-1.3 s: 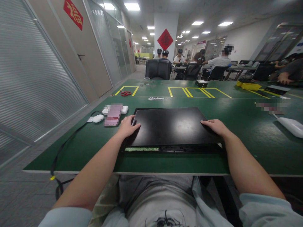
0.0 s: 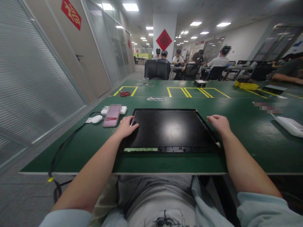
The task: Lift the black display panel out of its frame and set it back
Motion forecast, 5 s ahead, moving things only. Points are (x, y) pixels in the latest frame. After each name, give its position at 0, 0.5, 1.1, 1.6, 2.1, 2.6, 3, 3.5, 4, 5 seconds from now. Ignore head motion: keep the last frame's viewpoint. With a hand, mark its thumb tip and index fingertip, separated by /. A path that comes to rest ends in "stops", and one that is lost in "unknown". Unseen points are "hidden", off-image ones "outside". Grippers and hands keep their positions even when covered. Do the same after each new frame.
black display panel: (168, 127) (167, 127) (168, 127) (167, 126) (167, 126) (166, 126) (166, 125) (166, 125) (164, 124) (178, 113)
left hand: (137, 125)/(134, 118) (133, 124)/(132, 122) (131, 124)/(134, 121) (130, 121)/(134, 117) (132, 121)/(131, 116) (132, 120)/(131, 114) (134, 117)/(130, 113) (133, 114)/(132, 115) (137, 119)/(134, 115) (134, 115)/(134, 114)
right hand: (207, 118)/(207, 122) (204, 123)/(205, 125) (202, 124)/(204, 125) (202, 125)/(204, 125) (202, 125)/(204, 124) (202, 125)/(204, 124) (202, 125)/(204, 124) (202, 125)/(204, 125) (202, 124)/(203, 122) (216, 113)/(208, 108)

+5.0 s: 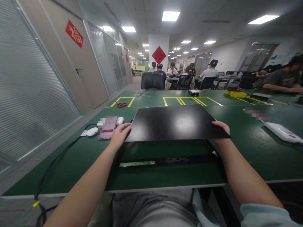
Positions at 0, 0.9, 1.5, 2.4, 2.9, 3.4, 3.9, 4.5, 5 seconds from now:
black display panel: (173, 123) (219, 118) (215, 119) (202, 116) (184, 119) (167, 124) (157, 129) (158, 131) (154, 130)
left hand: (131, 126)/(130, 126) (132, 133)/(133, 131) (131, 134)/(132, 132) (132, 135)/(134, 133) (130, 125)/(129, 125) (124, 127)/(126, 124) (121, 127)/(124, 123) (120, 128)/(122, 124) (117, 127)/(118, 122)
right hand: (209, 121)/(202, 117) (223, 124)/(236, 122) (214, 126)/(219, 125) (208, 123)/(213, 122) (205, 122)/(207, 120) (202, 125)/(202, 122) (197, 130)/(198, 127) stops

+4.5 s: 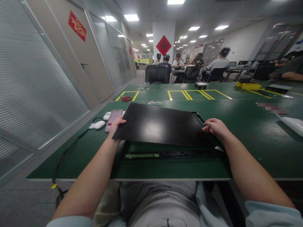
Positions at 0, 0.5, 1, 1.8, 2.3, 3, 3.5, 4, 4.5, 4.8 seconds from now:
black display panel: (162, 124) (158, 123) (163, 125) (167, 127) stops
right hand: (202, 125)/(205, 122) (202, 123)/(204, 121) (207, 123)/(208, 122) (209, 123)/(210, 123) stops

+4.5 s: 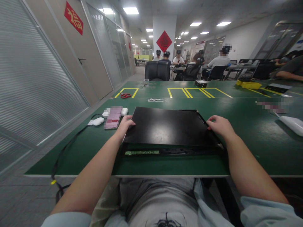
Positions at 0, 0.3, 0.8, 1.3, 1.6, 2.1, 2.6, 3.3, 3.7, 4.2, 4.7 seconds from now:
left hand: (134, 124)/(133, 118) (134, 124)/(133, 118) (134, 124)/(133, 118) (136, 122)/(133, 117) (137, 121)/(133, 117) (139, 126)/(134, 123) (138, 128)/(135, 125) (138, 129)/(135, 126) (137, 128)/(135, 126) (136, 128)/(137, 124) (133, 126)/(134, 121)

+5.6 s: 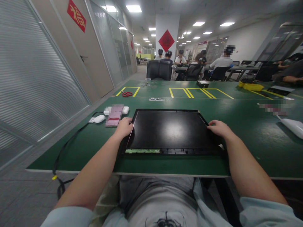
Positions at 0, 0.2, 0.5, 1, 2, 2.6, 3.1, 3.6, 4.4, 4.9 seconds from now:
black display panel: (169, 129) (169, 127) (169, 127) (169, 126) (169, 124) (169, 125) (171, 123) (170, 119) (190, 113) (219, 106)
left hand: (132, 125)/(136, 124) (132, 123)/(135, 120) (134, 121)/(134, 118) (137, 119)/(133, 114) (136, 117)/(138, 113) (139, 119)/(139, 115) (139, 118)/(139, 115) unknown
right hand: (207, 128)/(207, 127) (208, 128)/(207, 127) (208, 127)/(208, 127) (208, 127)/(208, 127) (208, 127)/(208, 127) (209, 127)/(208, 126) (207, 124)/(206, 122) (209, 117)/(209, 116) (227, 113)/(219, 108) (236, 114)/(237, 110)

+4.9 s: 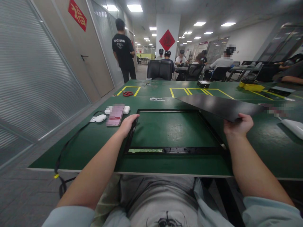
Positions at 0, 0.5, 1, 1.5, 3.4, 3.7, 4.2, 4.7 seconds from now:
black display panel: (219, 107) (225, 109) (229, 112) (222, 112) hidden (212, 102) (187, 106) (176, 114)
left hand: (138, 115)/(140, 117) (139, 116)/(140, 117) (139, 116)/(140, 118) (139, 118)/(141, 119) (136, 119)/(138, 118) (139, 122)/(140, 120) (129, 109)/(137, 111) (132, 111)/(137, 113)

